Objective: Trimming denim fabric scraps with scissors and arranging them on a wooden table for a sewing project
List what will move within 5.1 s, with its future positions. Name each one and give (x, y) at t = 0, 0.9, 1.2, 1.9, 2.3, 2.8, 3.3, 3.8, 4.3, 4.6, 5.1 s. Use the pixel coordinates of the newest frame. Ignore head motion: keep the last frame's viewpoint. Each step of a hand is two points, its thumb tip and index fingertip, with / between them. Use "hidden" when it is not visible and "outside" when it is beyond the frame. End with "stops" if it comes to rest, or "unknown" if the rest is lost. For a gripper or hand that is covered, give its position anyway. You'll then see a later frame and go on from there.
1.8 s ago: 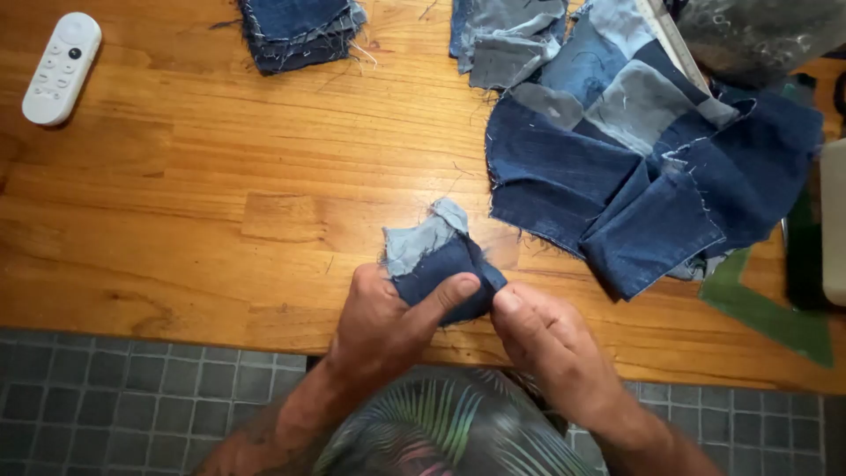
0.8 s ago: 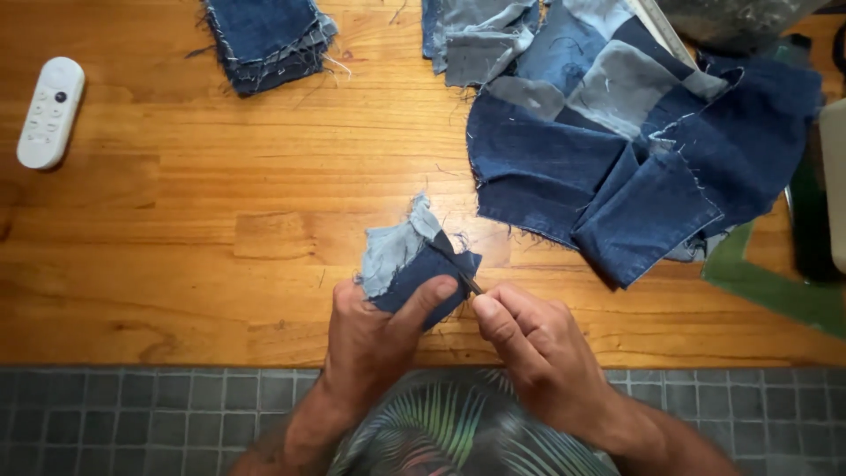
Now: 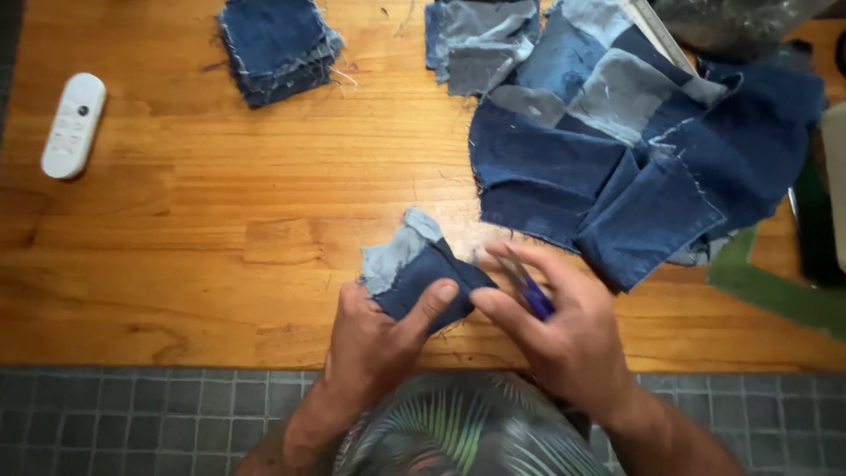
blue-handled thread snips: (527, 284) (524, 265) (484, 307) (479, 289) (476, 290) (477, 288) (495, 282) (483, 283) stops
left hand: (449, 285)/(436, 294) (451, 290)/(453, 263) (443, 280)/(443, 259) (450, 294)/(451, 284) (447, 292)/(449, 276) (449, 291)/(447, 277) (448, 292)/(451, 276) (446, 289)/(445, 271) (449, 295)/(452, 285) (450, 294)/(453, 282) (447, 290)/(445, 283)
right hand: (478, 296)/(494, 250) (493, 271)/(494, 282) (502, 309)/(503, 347) (489, 292)/(517, 340) (490, 296)/(511, 339) (490, 296)/(510, 347) (508, 276)/(510, 330) (497, 286)/(509, 340) stops

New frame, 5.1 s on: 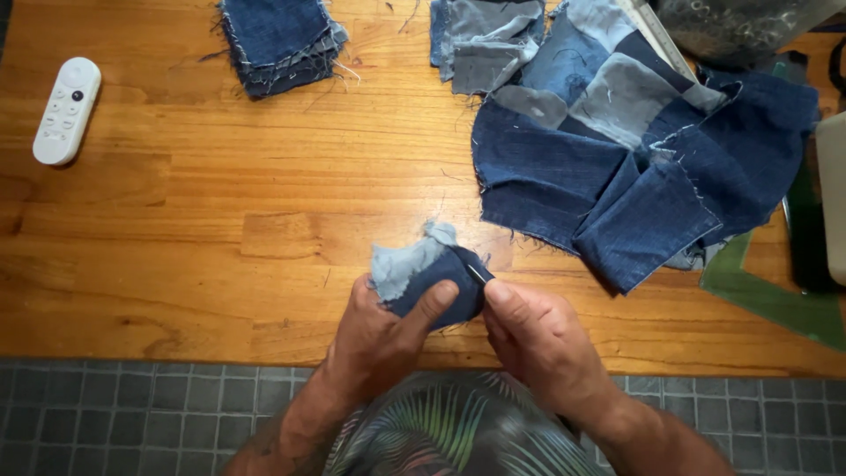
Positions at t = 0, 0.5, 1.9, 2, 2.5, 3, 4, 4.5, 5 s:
small light and dark blue denim patch: (427, 276) (434, 279) (415, 263) (415, 264) (415, 263) (426, 271) (415, 258) (416, 262) (417, 266)
blue-handled thread snips: (481, 279) (526, 279) (481, 284) (481, 284) (494, 286) (528, 284) (492, 297) (484, 285) (487, 283)
left hand: (448, 289)/(446, 281) (452, 307)/(460, 289) (455, 289)/(450, 282) (456, 287)/(454, 278) (455, 283)/(453, 268) (466, 288)/(473, 272) (455, 275)/(455, 262) (452, 284)/(445, 288) (454, 286)/(452, 286)
right hand: (495, 287)/(508, 344) (479, 294)/(482, 292) (493, 297)/(507, 343) (492, 296)/(506, 344) (502, 301)/(511, 347) (483, 291)/(497, 287) (506, 309)/(514, 357) (499, 298)/(510, 347) (500, 297)/(520, 346)

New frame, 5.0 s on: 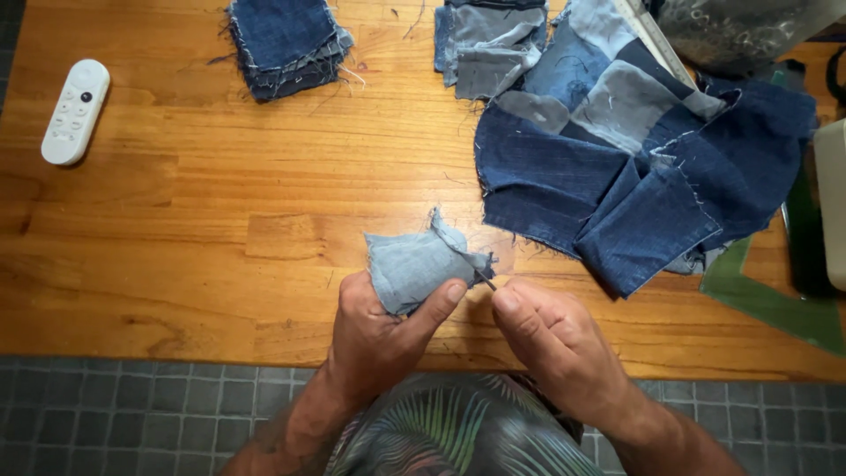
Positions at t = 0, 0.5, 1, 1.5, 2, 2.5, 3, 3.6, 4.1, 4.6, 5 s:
small light and dark blue denim patch: (422, 266) (420, 266) (427, 264) (433, 263) (436, 275) (444, 278) (427, 275) (443, 282) (428, 275) stops
blue-handled thread snips: (490, 284) (493, 286) (557, 283) (529, 271) (530, 272) (542, 258) (524, 277) (526, 274) (487, 303) (484, 282) (483, 281)
left hand: (458, 286)/(456, 286) (454, 284)/(453, 282) (467, 303)/(457, 289) (473, 289)/(478, 279) (474, 291)/(483, 267) (466, 294)/(486, 267) (460, 287)/(465, 276) (473, 272)/(466, 266) (450, 274)/(452, 261) stops
right hand: (504, 298)/(523, 347) (507, 301)/(525, 350) (502, 289)/(500, 263) (484, 295)/(492, 279) (490, 293)/(498, 275) (507, 278)/(516, 280) (482, 288)/(487, 279) (484, 271)/(485, 272) (498, 318)/(513, 365) (502, 295)/(518, 346) (493, 297)/(517, 341)

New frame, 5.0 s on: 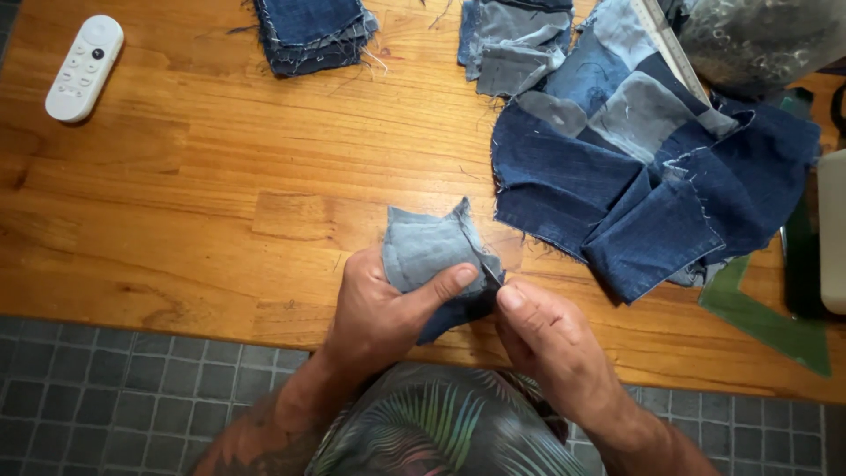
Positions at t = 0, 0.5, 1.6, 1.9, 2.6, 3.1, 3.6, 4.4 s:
small light and dark blue denim patch: (439, 266) (440, 267) (459, 280) (459, 280) (448, 284) (443, 283) (444, 284) (449, 281)
blue-handled thread snips: (496, 278) (553, 284) (541, 277) (538, 272) (511, 279) (494, 283) (493, 283) (535, 277)
left hand: (469, 271)/(466, 261) (470, 276)/(473, 267) (490, 317)/(471, 305) (494, 276)/(485, 272) (469, 274)/(475, 254) (464, 275)/(474, 254) (466, 277)/(475, 257) (477, 285)/(470, 251)
right hand: (505, 294)/(524, 340) (507, 286)/(515, 274) (499, 282)/(499, 275) (508, 279)/(505, 275) (536, 294)/(525, 333) (515, 289)/(511, 344) (515, 291)/(514, 344) (492, 285)/(492, 259)

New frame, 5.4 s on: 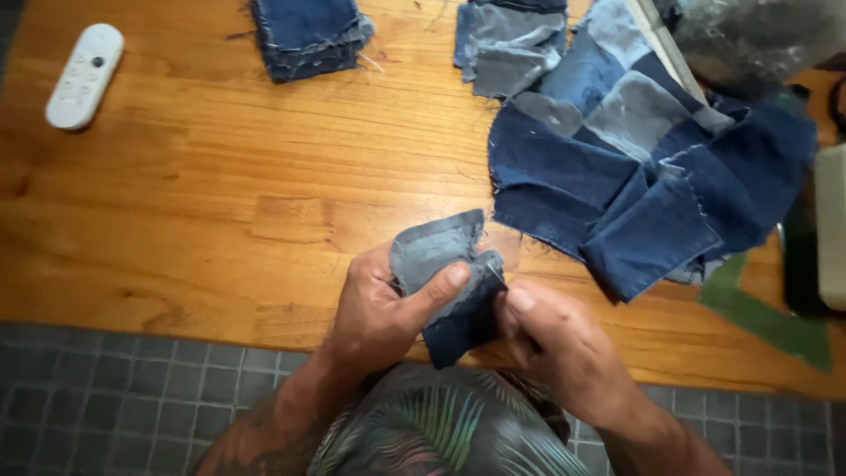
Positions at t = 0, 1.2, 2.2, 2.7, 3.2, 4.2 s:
small light and dark blue denim patch: (448, 282) (464, 288) (457, 291) (456, 297) stops
blue-handled thread snips: (500, 279) (529, 262) (539, 268) (506, 285) (504, 284) (548, 280)
left hand: (465, 270)/(474, 252) (477, 304)/(471, 297) (464, 269)/(469, 253) (463, 275)/(466, 271) (470, 279)/(468, 288) (468, 287)/(457, 298)
right hand: (512, 291)/(519, 338) (496, 271)/(493, 267) (548, 291)/(546, 327) (522, 294)/(546, 340) (511, 296)/(537, 332) (502, 287)/(511, 289)

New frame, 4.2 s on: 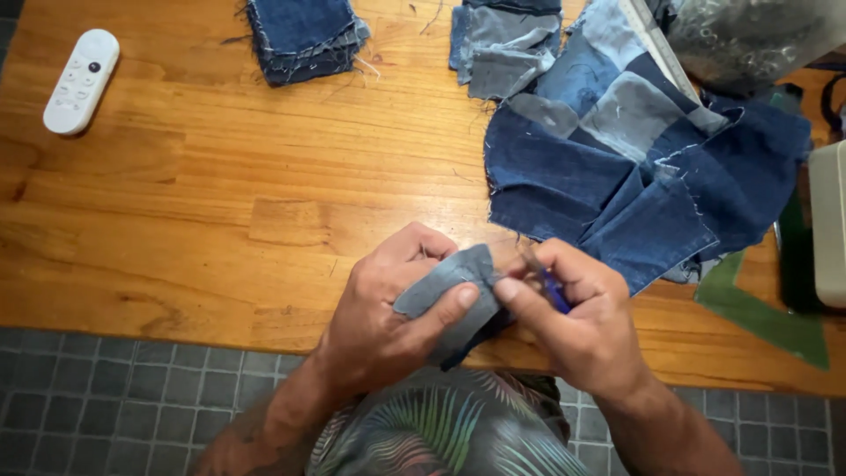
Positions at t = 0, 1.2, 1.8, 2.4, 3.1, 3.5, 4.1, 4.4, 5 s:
small light and dark blue denim patch: (455, 299) (404, 220) (419, 269) (414, 271) (433, 254) (443, 260) (456, 276) (453, 281) (446, 241)
blue-handled thread snips: (547, 280) (512, 232) (510, 337) (470, 271) (522, 279) (533, 249) (547, 247) (544, 249) (499, 267)
left hand: (468, 287)/(457, 298) (323, 172)/(358, 196) (340, 294)/(373, 291) (416, 253)/(408, 242) (420, 249)/(417, 253) (438, 257)/(432, 272) (443, 291)/(435, 283) (453, 289)/(468, 266) (443, 283)/(451, 230)
right hand: (501, 287)/(510, 290) (455, 269)/(466, 253) (516, 316)/(471, 300) (444, 244)/(438, 228) (474, 256)/(479, 260) (468, 249)/(467, 253) (484, 237)/(481, 223) (480, 241)/(477, 228) (497, 279)/(468, 270)

